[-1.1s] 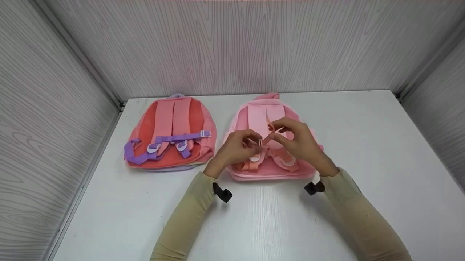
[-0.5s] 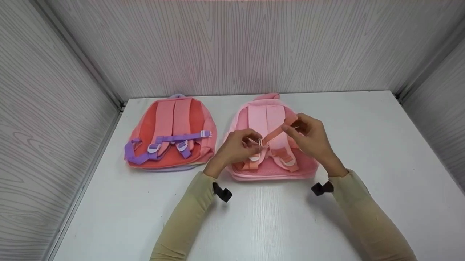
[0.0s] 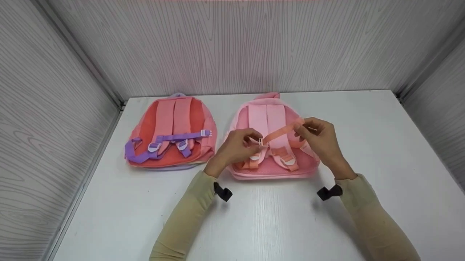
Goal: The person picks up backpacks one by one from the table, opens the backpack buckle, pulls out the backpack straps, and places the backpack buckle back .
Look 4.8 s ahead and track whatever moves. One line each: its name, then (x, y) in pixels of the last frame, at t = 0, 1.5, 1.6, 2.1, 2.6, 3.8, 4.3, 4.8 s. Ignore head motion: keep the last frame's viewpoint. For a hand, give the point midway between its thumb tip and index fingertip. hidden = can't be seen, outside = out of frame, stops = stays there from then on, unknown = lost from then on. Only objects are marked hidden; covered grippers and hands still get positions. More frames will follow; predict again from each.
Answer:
peach backpack strap: (280, 132) (289, 136) (289, 137) (291, 138) (293, 140) (304, 142) (306, 144) (304, 146)
small pale pink strap buckle: (262, 141) (271, 141) (272, 141) (276, 142) (281, 141) (297, 143) (303, 144) (308, 146)
left hand: (258, 140) (268, 138) (270, 139) (274, 138) (279, 138) (294, 140) (300, 140) (304, 141)
right hand: (291, 124) (304, 128) (305, 130) (307, 131) (307, 135) (310, 139) stops

